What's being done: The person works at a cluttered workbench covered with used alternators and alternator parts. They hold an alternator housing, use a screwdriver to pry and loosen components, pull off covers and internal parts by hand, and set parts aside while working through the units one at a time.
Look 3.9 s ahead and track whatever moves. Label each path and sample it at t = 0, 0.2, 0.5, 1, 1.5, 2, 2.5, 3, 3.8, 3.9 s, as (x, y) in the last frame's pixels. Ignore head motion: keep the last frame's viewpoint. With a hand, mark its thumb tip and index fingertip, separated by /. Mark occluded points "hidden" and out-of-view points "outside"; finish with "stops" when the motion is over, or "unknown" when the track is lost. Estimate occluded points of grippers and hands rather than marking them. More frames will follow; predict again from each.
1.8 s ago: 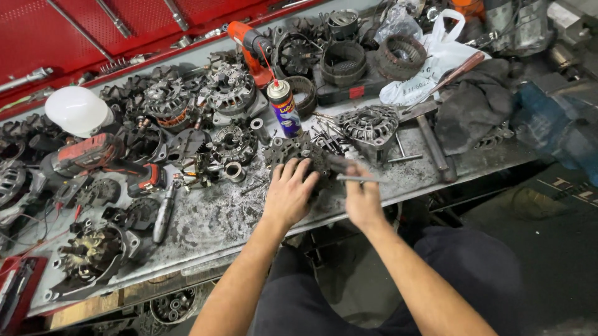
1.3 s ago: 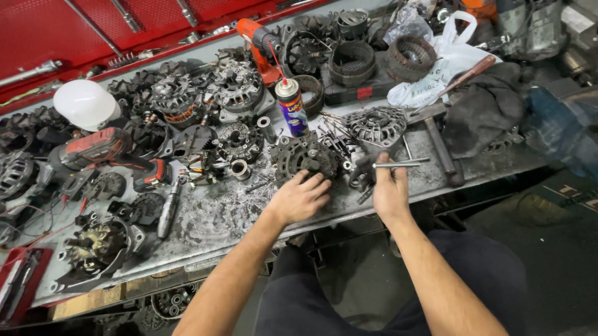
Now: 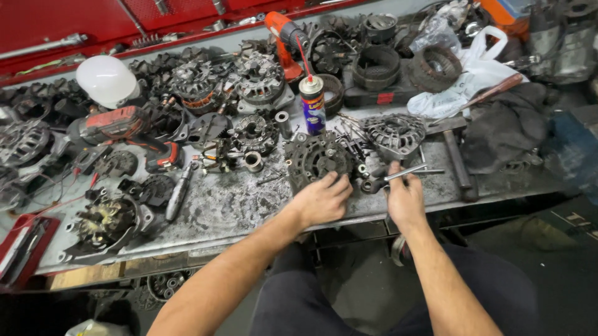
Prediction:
steel T-handle socket wrench: (396, 177) (393, 177) (393, 178) (398, 183) (397, 171) (391, 162) (383, 171) (359, 172) (354, 172) (354, 185)
left hand: (345, 195)/(343, 196) (346, 201)/(344, 200) (318, 182)/(319, 182) (267, 169)/(255, 165) (353, 196)/(305, 150) (348, 201)/(318, 153) (351, 197)/(304, 154) (341, 203)/(305, 153) stops
right hand: (394, 164)/(385, 179) (389, 164)/(382, 178) (379, 168)/(378, 174) (419, 155)/(397, 153) (403, 158)/(406, 149) (392, 141)/(393, 139) (370, 175)/(373, 170) (359, 171)/(373, 180) (350, 187)/(362, 191) (357, 200)/(364, 197)

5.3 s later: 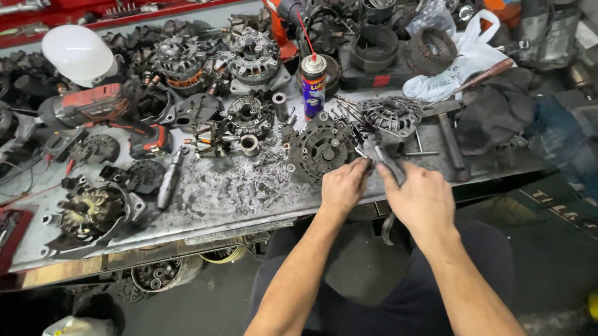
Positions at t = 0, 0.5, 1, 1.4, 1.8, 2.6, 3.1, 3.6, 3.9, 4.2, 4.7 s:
steel T-handle socket wrench: (369, 159) (364, 159) (360, 163) (377, 166) (369, 166) (374, 161) (372, 171) (374, 166) (375, 164) (377, 164) (385, 165)
right hand: (382, 166)/(398, 169) (379, 152)/(404, 150) (376, 179)/(354, 139) (370, 174)/(387, 171) (371, 172)/(386, 160) (371, 174)/(384, 164) (373, 166)/(388, 165) (375, 169)/(398, 164) (389, 173)/(373, 165) (380, 167)/(396, 161) (397, 168)/(391, 162)

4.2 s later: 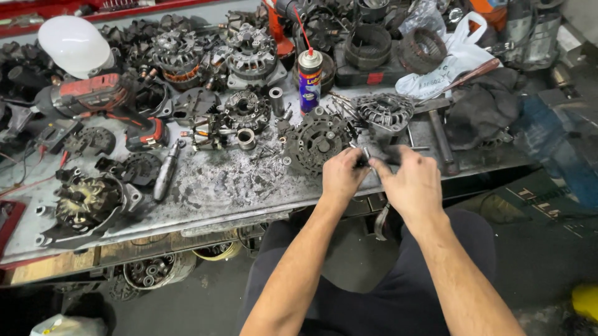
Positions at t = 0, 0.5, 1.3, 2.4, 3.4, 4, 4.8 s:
steel T-handle socket wrench: (370, 161) (378, 161) (371, 175) (365, 169) (363, 160) (362, 162) (362, 166)
right hand: (373, 162)/(388, 157) (390, 162)/(383, 156) (374, 177)/(378, 163) (379, 179)/(373, 166) (372, 165)/(386, 167) (374, 160)/(395, 156) (387, 168)/(385, 151)

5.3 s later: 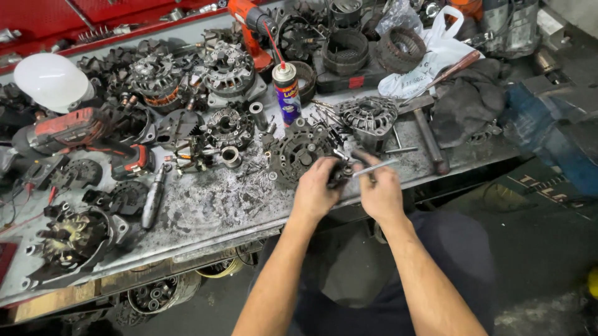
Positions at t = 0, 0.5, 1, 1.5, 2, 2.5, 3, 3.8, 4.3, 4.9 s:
steel T-handle socket wrench: (368, 171) (387, 163) (389, 164) (386, 167) (383, 169) (386, 163) (376, 164) (378, 167) (361, 171) (360, 164)
left hand: (340, 187)/(339, 163) (323, 177)/(329, 166) (334, 171)/(334, 168) (333, 168)/(334, 168) (336, 163)/(338, 163) (327, 151)/(329, 151) (333, 151)/(340, 147) (339, 148)/(344, 140) (248, 165)/(240, 163) (220, 197)/(213, 201)
right hand: (355, 167)/(357, 157) (382, 157)/(378, 182) (383, 154)/(384, 187) (383, 158)/(382, 185) (382, 160)/(381, 180) (378, 160)/(377, 170) (367, 157)/(366, 179) (369, 158)/(370, 178) (361, 180)/(372, 183) (367, 175)/(362, 167)

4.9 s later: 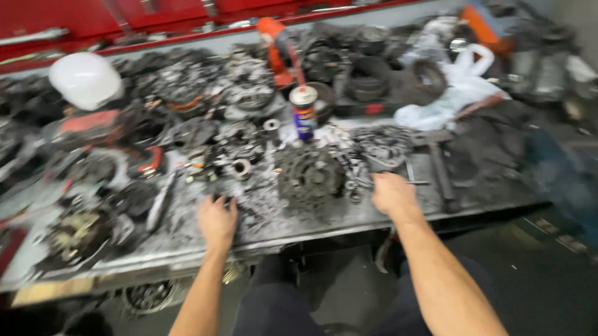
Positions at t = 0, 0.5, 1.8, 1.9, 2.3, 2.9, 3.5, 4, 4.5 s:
long black-handled screwdriver: hidden hidden (482, 185) (488, 197) (436, 197) (382, 237) (368, 248) (377, 227) (375, 216)
left hand: (234, 199)/(226, 201) (241, 194)/(230, 189) (292, 202)/(300, 143) (290, 195)/(299, 144) (297, 201)/(286, 158) (314, 184)/(272, 153) (308, 181)/(284, 154) (309, 181)/(282, 157) (308, 182)/(280, 159)
right hand: (382, 194)/(377, 185) (471, 140)/(484, 138) (479, 204)/(490, 201) (494, 212)/(497, 215) (458, 240)/(454, 209) (398, 262)/(400, 244) (389, 257)/(390, 255) (396, 231)/(405, 237) (394, 218)/(396, 223)

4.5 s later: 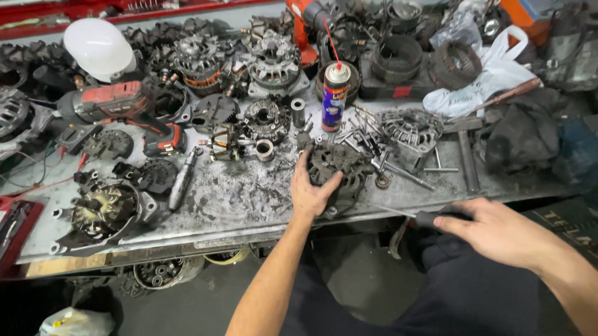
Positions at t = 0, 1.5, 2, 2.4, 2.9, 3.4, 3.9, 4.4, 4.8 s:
long black-handled screwdriver: (419, 217) (410, 241) (402, 248) (397, 257) (437, 210) (473, 220) (426, 244) (409, 251) (409, 240)
left hand: (339, 175)/(309, 149) (342, 180)/(314, 147) (335, 177)/(314, 149) (338, 178)/(316, 147) (350, 203)/(310, 169) (320, 203)/(305, 148) (330, 210)/(308, 156) (355, 185)/(311, 149) (346, 191)/(314, 151)
right hand: (443, 222)/(441, 226) (431, 250)/(418, 251) (408, 257)/(409, 272) (402, 263)/(403, 268) (450, 223)/(460, 213) (493, 243)/(508, 218) (438, 267)/(448, 247) (417, 267)/(431, 268) (418, 252)/(434, 260)

